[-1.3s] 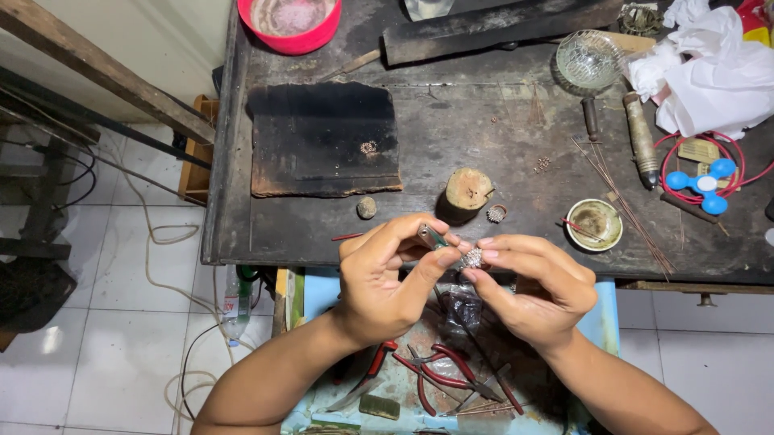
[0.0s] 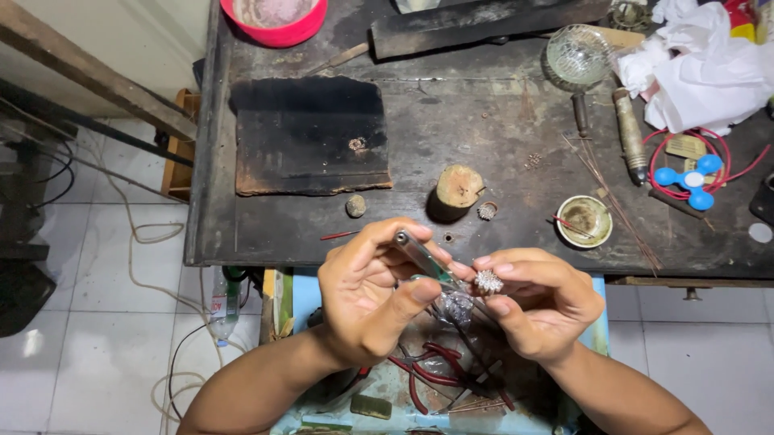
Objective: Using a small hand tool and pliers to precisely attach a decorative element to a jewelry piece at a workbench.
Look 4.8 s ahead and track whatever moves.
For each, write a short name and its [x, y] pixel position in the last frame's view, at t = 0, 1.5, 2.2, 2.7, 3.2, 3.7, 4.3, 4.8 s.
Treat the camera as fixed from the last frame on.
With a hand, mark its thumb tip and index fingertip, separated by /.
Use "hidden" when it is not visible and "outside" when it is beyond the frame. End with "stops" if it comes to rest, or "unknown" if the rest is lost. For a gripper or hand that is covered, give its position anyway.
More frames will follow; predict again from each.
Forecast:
ornate silver cluster ring: [487, 282] [505, 297] [504, 289] [508, 286] [506, 281] [505, 279] [501, 286] [492, 270]
small metal hand tool with green band: [426, 260] [504, 414] hidden hidden hidden hidden hidden hidden
left hand: [436, 285]/[427, 239] [523, 417]/[516, 382] [483, 390]/[477, 365] [478, 387]/[478, 357] [485, 370]/[501, 327] [478, 337]/[463, 310] [474, 335]/[458, 308] [475, 334]/[482, 296]
right hand: [494, 297]/[501, 271] [498, 308]/[551, 273] [498, 312]/[537, 256] [506, 312]/[535, 263] [507, 303]/[518, 261] [494, 294]/[529, 263] [475, 290]/[508, 279] [476, 283]/[497, 258]

